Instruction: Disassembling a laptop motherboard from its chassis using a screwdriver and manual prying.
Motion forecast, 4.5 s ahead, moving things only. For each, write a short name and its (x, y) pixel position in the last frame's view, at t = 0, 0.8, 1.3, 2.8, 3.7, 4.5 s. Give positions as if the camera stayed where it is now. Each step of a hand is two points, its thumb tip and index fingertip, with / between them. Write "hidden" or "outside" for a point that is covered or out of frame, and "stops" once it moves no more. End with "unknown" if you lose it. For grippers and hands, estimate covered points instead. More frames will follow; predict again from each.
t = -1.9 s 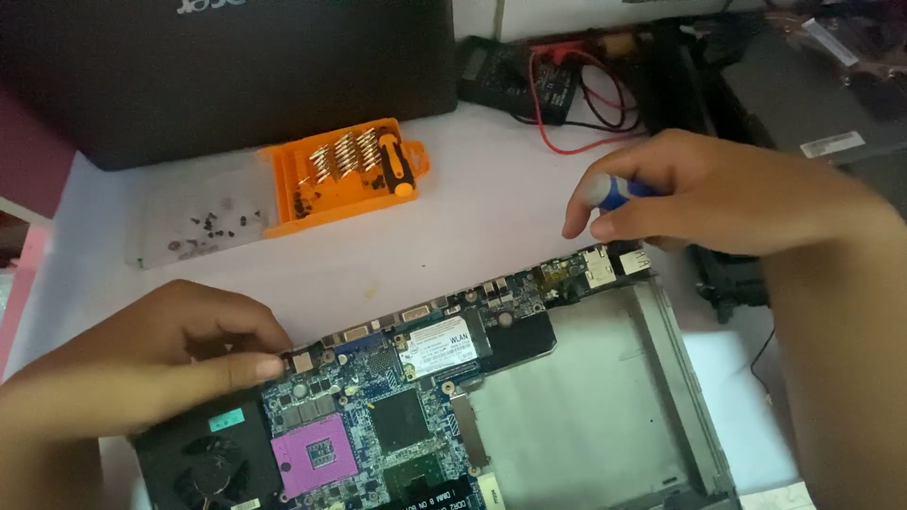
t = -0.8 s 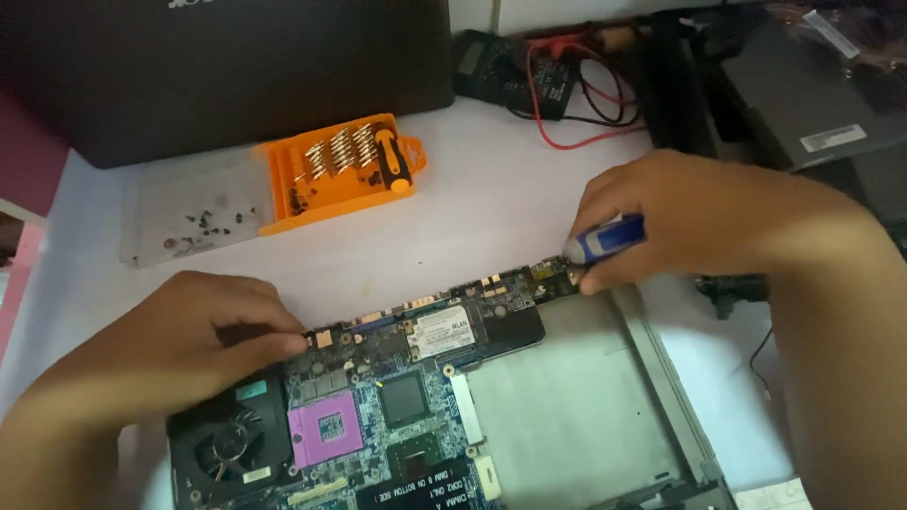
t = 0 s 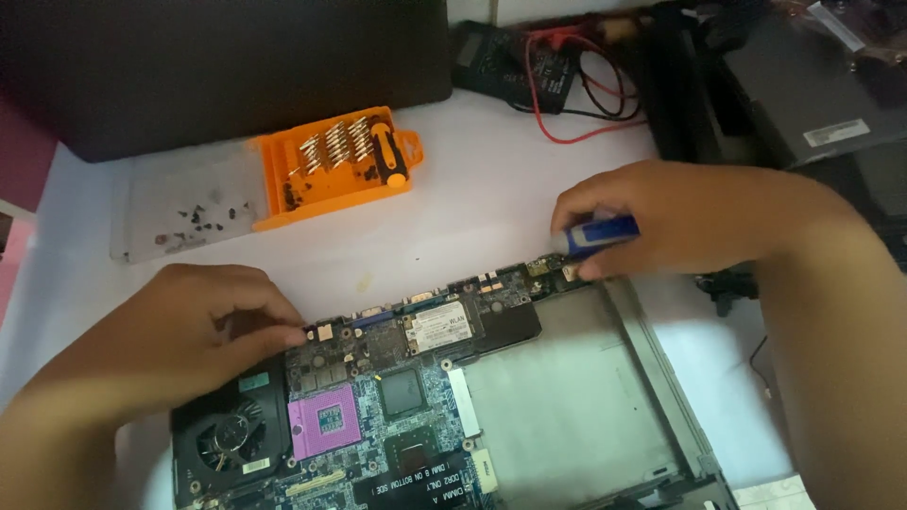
laptop chassis with motherboard: (446, 432) (432, 403) (431, 398) (437, 403) (402, 452) (404, 459)
blue-handled screwdriver: (604, 234) (687, 139) (657, 187) (608, 228) (554, 450) (593, 470)
left hand: (301, 339)/(309, 344) (382, 333)/(392, 311) (382, 327)/(396, 304) (376, 314)/(393, 303) (362, 327)/(381, 320) (354, 326)/(375, 322)
right hand: (581, 272)/(575, 274) outside/(706, 87) (589, 180)/(618, 201) (531, 282)/(558, 289) (532, 480)/(570, 481) (452, 444)/(420, 396)

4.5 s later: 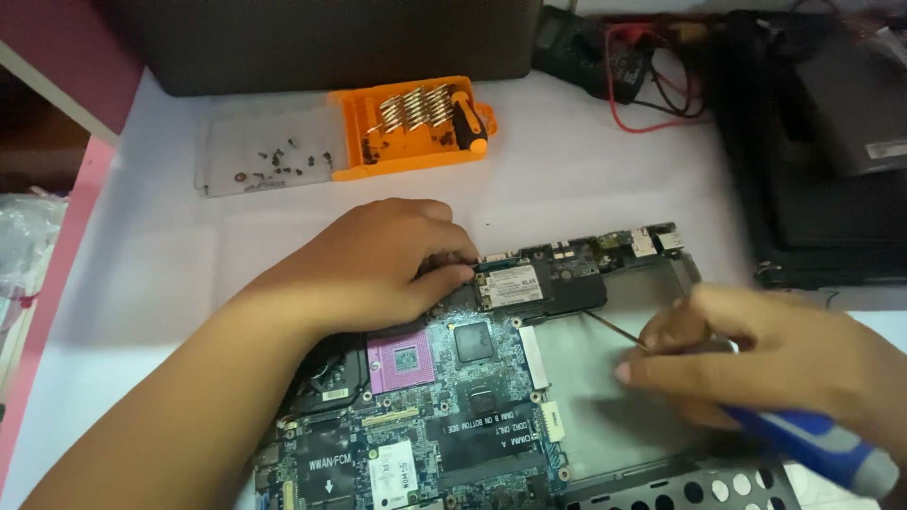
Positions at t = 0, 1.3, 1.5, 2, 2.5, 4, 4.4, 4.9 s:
laptop chassis with motherboard: (503, 404) (503, 430) (504, 432) (498, 432) (494, 431) (506, 428) (518, 410) (530, 429)
blue-handled screwdriver: (737, 408) (707, 363) (693, 371) (685, 379) (650, 386) (732, 248) (623, 217) (640, 187)
left hand: (464, 273)/(474, 275) (456, 280)/(459, 281) (455, 283)/(455, 290) (454, 284)/(453, 288) (456, 287)/(464, 284) (401, 303)/(384, 295) (389, 281)/(365, 295) (400, 286)/(395, 292)
right hand: (582, 381)/(540, 340) (701, 410)/(671, 358) (728, 448)/(667, 385) (694, 448)/(728, 379) (694, 438)/(714, 404) (723, 268)/(723, 239) (611, 271)/(608, 234) (614, 255)/(639, 236)

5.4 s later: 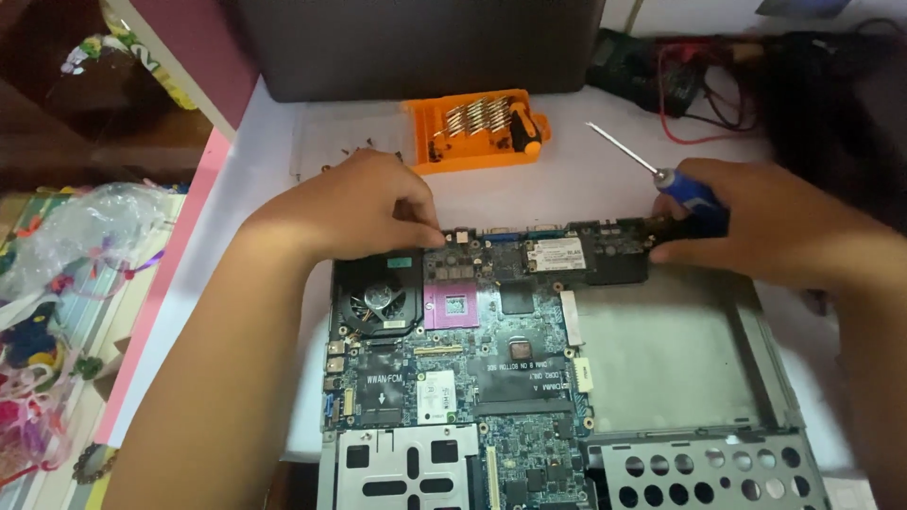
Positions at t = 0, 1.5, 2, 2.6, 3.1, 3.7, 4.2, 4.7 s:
laptop chassis with motherboard: (544, 375) (635, 288) (607, 260) (610, 236) (582, 199) (686, 199) (715, 302) (652, 304)
blue-handled screwdriver: (677, 187) outside outside outside outside outside outside outside
left hand: (441, 242)/(428, 250) outside (268, 23)/outside (213, 114)/outside (247, 71)/(329, 28) (301, 201)/(257, 97) (321, 276)/(292, 206) (266, 293)/(297, 208)
right hand: (654, 260)/(666, 226) outside outside outside outside outside outside outside

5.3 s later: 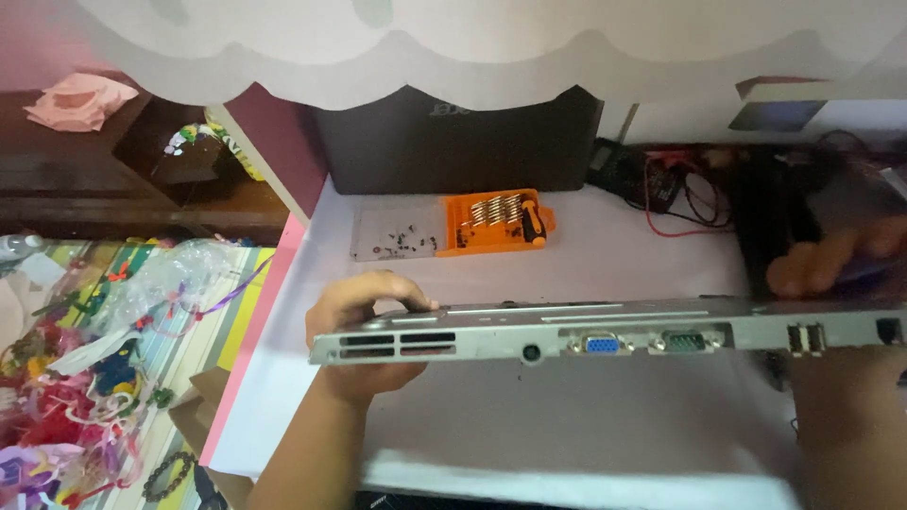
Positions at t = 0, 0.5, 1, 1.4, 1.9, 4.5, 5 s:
laptop chassis with motherboard: (609, 333) (638, 300) (600, 260) (655, 278) (655, 324) (683, 309) (685, 309)
blue-handled screwdriver: (857, 272) (903, 214) outside outside outside hidden hidden
left hand: (431, 341)/(402, 293) (430, 314)/(350, 286) (405, 262)/(410, 237) (438, 303)/(435, 292) (443, 350)/(478, 322) (574, 338)/(513, 337) (589, 342)/(515, 348)
right hand: (882, 294)/(869, 254) outside (854, 222)/outside outside outside unknown

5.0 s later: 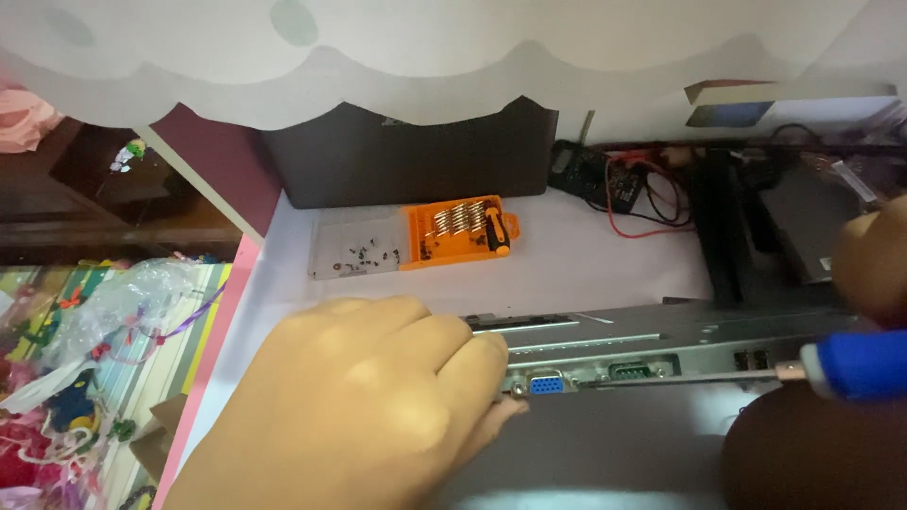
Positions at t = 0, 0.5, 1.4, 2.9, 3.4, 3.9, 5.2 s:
laptop chassis with motherboard: (616, 351) (545, 268) (546, 247) (626, 391) (597, 380) (591, 373) (568, 387)
blue-handled screwdriver: hidden (796, 217) (665, 261) hidden hidden hidden (768, 152)
left hand: (521, 388)/(437, 404) (481, 266)/(423, 199) (488, 172)/(430, 155) (423, 254)/(358, 290) (421, 244)/(365, 270) (417, 240)/(361, 267) (419, 239)/(380, 277)

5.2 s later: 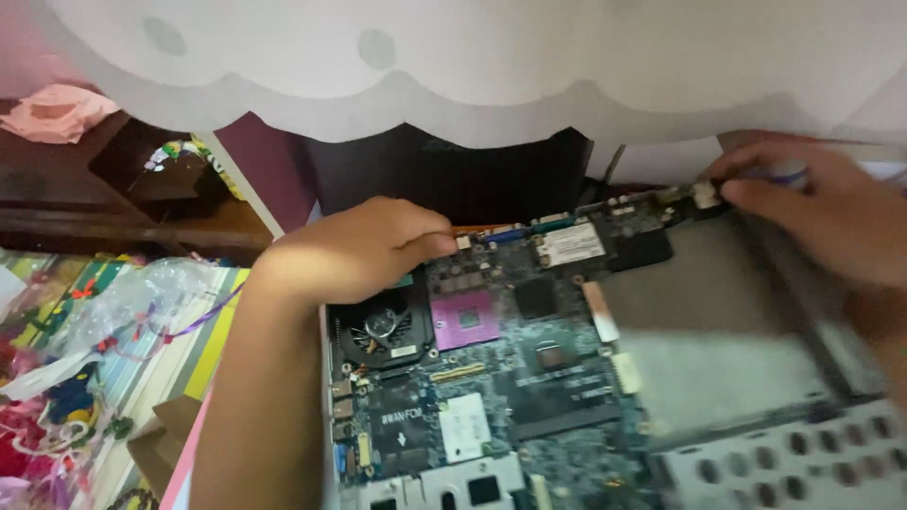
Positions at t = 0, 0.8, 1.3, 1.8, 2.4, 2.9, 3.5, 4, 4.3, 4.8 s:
laptop chassis with motherboard: (581, 382) (539, 425) (526, 411) (523, 387) (517, 384) (517, 388) (525, 396) (522, 401) (523, 412) (517, 408)
blue-handled screwdriver: (772, 177) (681, 294) (637, 359) (601, 412) (588, 415) (569, 407) (574, 402) (638, 367) (647, 346) (623, 346)
left hand: (452, 234)/(413, 267) (458, 320)/(439, 342) (449, 318)/(447, 328) (438, 328)/(447, 332) (445, 329)/(466, 325) (444, 329)/(459, 327) (444, 325)/(455, 329) (457, 336)/(468, 323) (461, 334)/(470, 328) (465, 331)/(461, 337)
right hand: (723, 185)/(713, 178) (647, 292)/(639, 285) unknown

